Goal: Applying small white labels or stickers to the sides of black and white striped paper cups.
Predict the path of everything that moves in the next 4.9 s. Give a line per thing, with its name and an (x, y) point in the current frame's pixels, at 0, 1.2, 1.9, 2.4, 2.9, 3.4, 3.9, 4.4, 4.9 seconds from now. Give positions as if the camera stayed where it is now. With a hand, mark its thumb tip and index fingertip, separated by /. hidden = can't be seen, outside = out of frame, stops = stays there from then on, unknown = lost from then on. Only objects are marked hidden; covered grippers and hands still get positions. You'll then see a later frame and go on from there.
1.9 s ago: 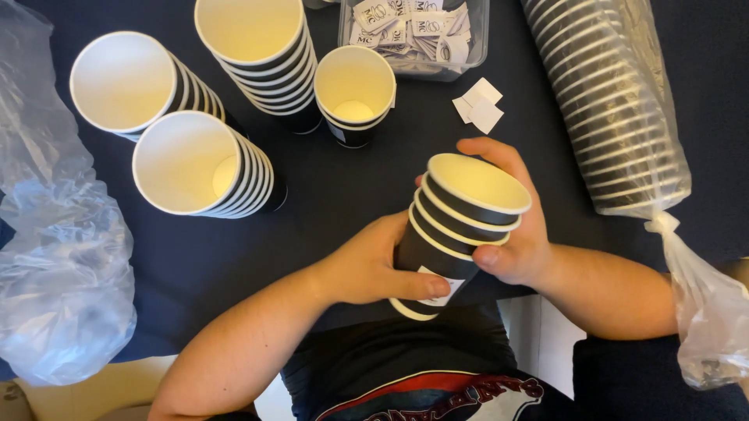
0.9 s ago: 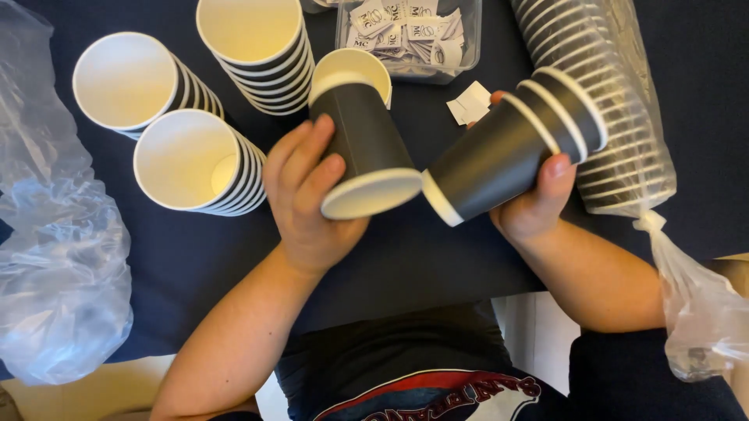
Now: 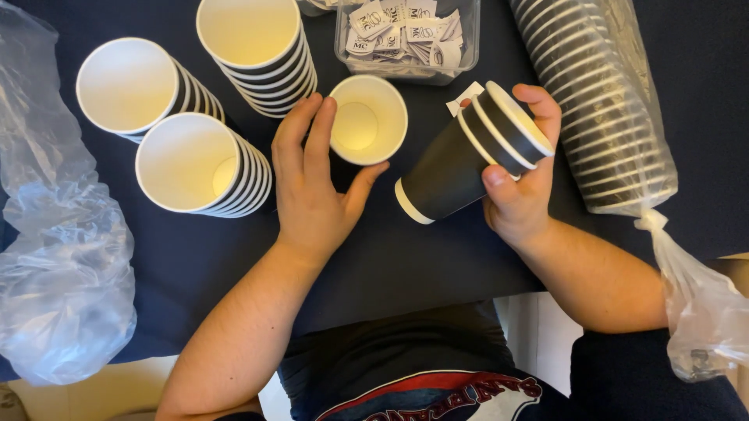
black paper cup with MC label: (365, 122) (348, 85) stops
single black paper cup: (451, 173) (400, 166) (328, 153) (326, 155) (336, 162) (344, 164) (361, 162) (405, 171) (404, 168)
stack of two black paper cups: (506, 129) (476, 114) (433, 199) (433, 199) (433, 199) (433, 199) (442, 105) (444, 88) (444, 88)
white MC logo sticker: hidden hidden hidden hidden hidden (501, 150) (484, 115) (529, 128) (454, 218)
left hand: (382, 156)/(328, 107) (413, 209)/(375, 148) (367, 189)/(329, 143) (368, 191)/(325, 143) (373, 201)/(336, 147) (379, 202)/(352, 150) (390, 197)/(352, 141) (423, 205)/(382, 144) (430, 229)/(392, 172)
right hand: (491, 173)/(519, 94) (449, 145)/(504, 73) (447, 260)/(422, 124) (410, 132)/(405, 116) (401, 105)/(397, 101) (522, 231)/(495, 141) (429, 149)/(485, 100) (527, 161)/(538, 114) (430, 240)/(454, 221)

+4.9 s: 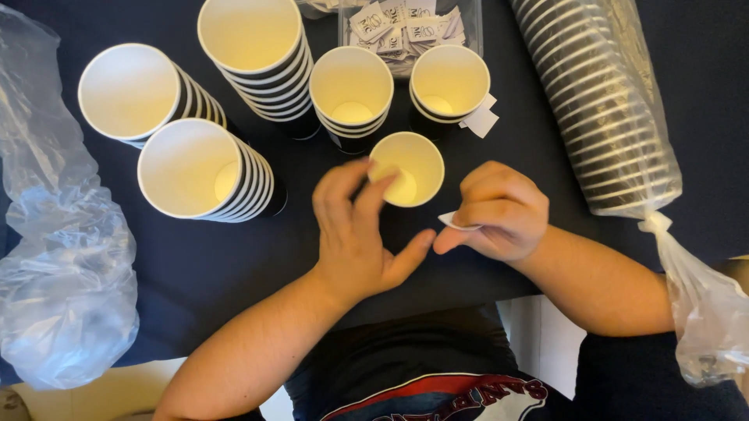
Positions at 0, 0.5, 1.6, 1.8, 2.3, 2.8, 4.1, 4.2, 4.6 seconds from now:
white MC logo sticker: (456, 221) (416, 230) (432, 268) (433, 270) (434, 266) (446, 225) stops
left hand: (433, 233)/(394, 176) (418, 236)/(411, 238) (413, 241)/(416, 248) (413, 242)/(416, 247) (406, 228)/(420, 241) (415, 225)/(423, 220) (429, 241)/(431, 241) stops
right hand: (433, 244)/(456, 225) (426, 237)/(425, 238) (425, 261)/(423, 268) (424, 261)/(422, 269) (425, 256)/(421, 261) (437, 228)/(439, 220) (434, 248)/(427, 208) stops

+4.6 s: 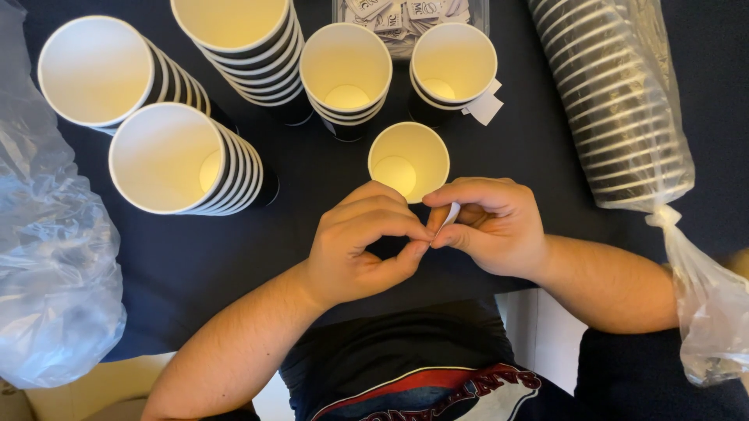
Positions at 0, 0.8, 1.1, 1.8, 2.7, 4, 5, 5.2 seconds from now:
white MC logo sticker: (449, 216) (450, 220) (455, 221) (459, 225) (461, 225) stops
right hand: (435, 242)/(429, 200) (433, 247)/(428, 206) (435, 246)/(434, 204) (432, 248)/(437, 212) (434, 248)/(439, 212) (434, 251)/(441, 216) stops

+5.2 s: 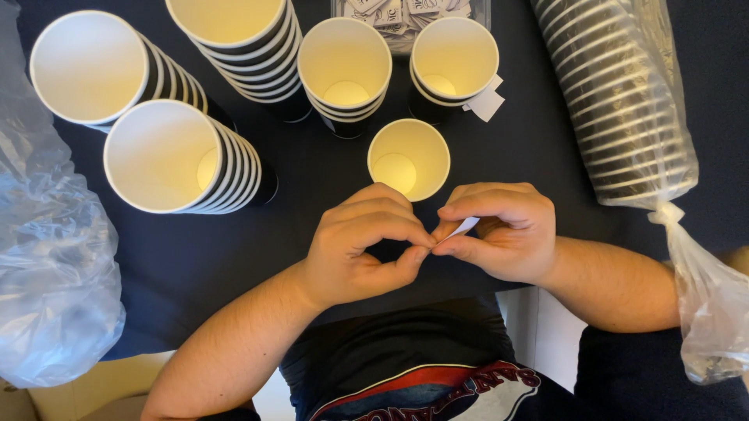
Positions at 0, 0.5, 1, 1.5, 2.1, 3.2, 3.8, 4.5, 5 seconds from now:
white MC logo sticker: (463, 227) (465, 225) (464, 227) (463, 225) (460, 224) (446, 227) (422, 219) (419, 214) (436, 214)
left hand: (430, 242)/(432, 246) (432, 245)/(434, 246) (432, 245)/(434, 246) (432, 245)/(436, 245) (432, 245)/(436, 245) (429, 242)/(428, 245) (428, 236)/(427, 239) (425, 236)/(422, 238) (429, 228)/(431, 222)
right hand: (436, 251)/(442, 216) (436, 250)/(443, 217) (435, 252)/(442, 218) (437, 253)/(440, 216) (438, 253)/(438, 216) (434, 246)/(466, 210) (435, 237)/(439, 234) (435, 232)/(445, 234) (443, 235)/(456, 242)

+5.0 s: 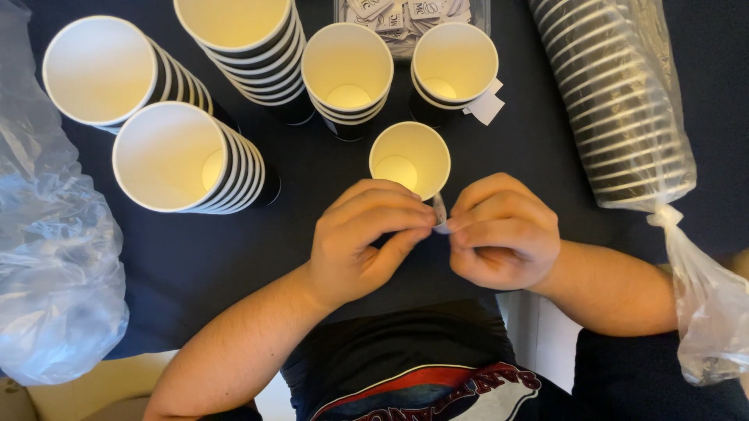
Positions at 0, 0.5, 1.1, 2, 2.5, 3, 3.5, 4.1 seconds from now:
single black paper cup: (410, 160) (410, 160) (410, 160) (428, 180) (399, 208) (410, 190) (402, 181) (410, 177)
white MC logo sticker: (439, 213) (427, 215) (448, 201) (520, 180) (481, 219) (475, 201) (426, 219) (435, 211)
white square sticker backing paper: (445, 228) (466, 128) (480, 150) stops
left hand: (432, 226)/(434, 220) (409, 218)/(410, 206) (417, 216)/(431, 220) (405, 195)/(399, 134) (414, 247)/(422, 159) (385, 188)/(392, 138) (392, 179)/(397, 134) (393, 181)/(396, 130)
right hand: (446, 234)/(458, 241) (515, 114)/(509, 116) (454, 203)/(457, 205) (517, 180)/(495, 180) (482, 225)/(469, 209) (482, 198)/(478, 193) (431, 224)/(440, 207) (439, 214)/(449, 208)

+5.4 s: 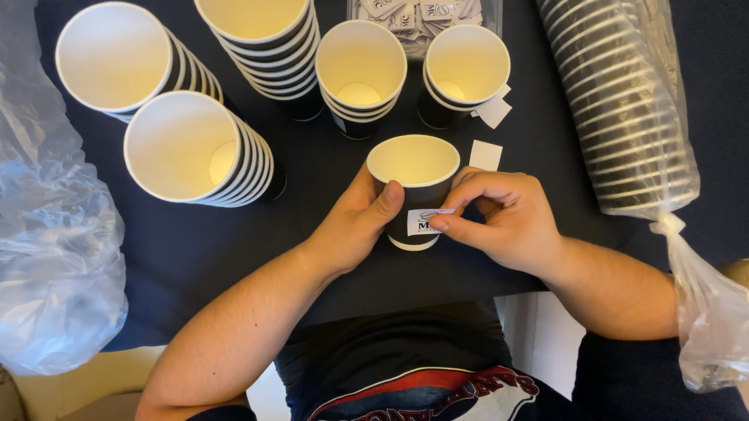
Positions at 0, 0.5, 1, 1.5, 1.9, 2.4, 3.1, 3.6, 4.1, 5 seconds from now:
single black paper cup: (413, 191) (415, 190) (426, 198) (430, 203) (429, 204) (428, 205) (428, 209) (439, 208) (579, 66) (441, 74)
white MC logo sticker: (428, 221) (429, 219) (443, 228) (448, 228) (448, 231) (447, 232) (437, 233) hidden hidden hidden
left hand: (397, 181)/(406, 141) (403, 187)/(404, 138) (408, 203)/(414, 150) (416, 208)/(423, 157) (416, 212)/(425, 157) (415, 208)/(424, 156) (407, 204)/(424, 160) (436, 263)/(433, 160) (406, 186)/(371, 136) (397, 188)/(381, 164)
right hand: (432, 223)/(444, 216) (430, 222)/(446, 216) (419, 242)/(474, 192) (422, 232)/(476, 196) (430, 231)/(475, 201) (449, 224)/(471, 203) (456, 216)/(475, 209) (458, 271)/(475, 168) (541, 155)/(686, 71) (438, 160)/(553, 42)

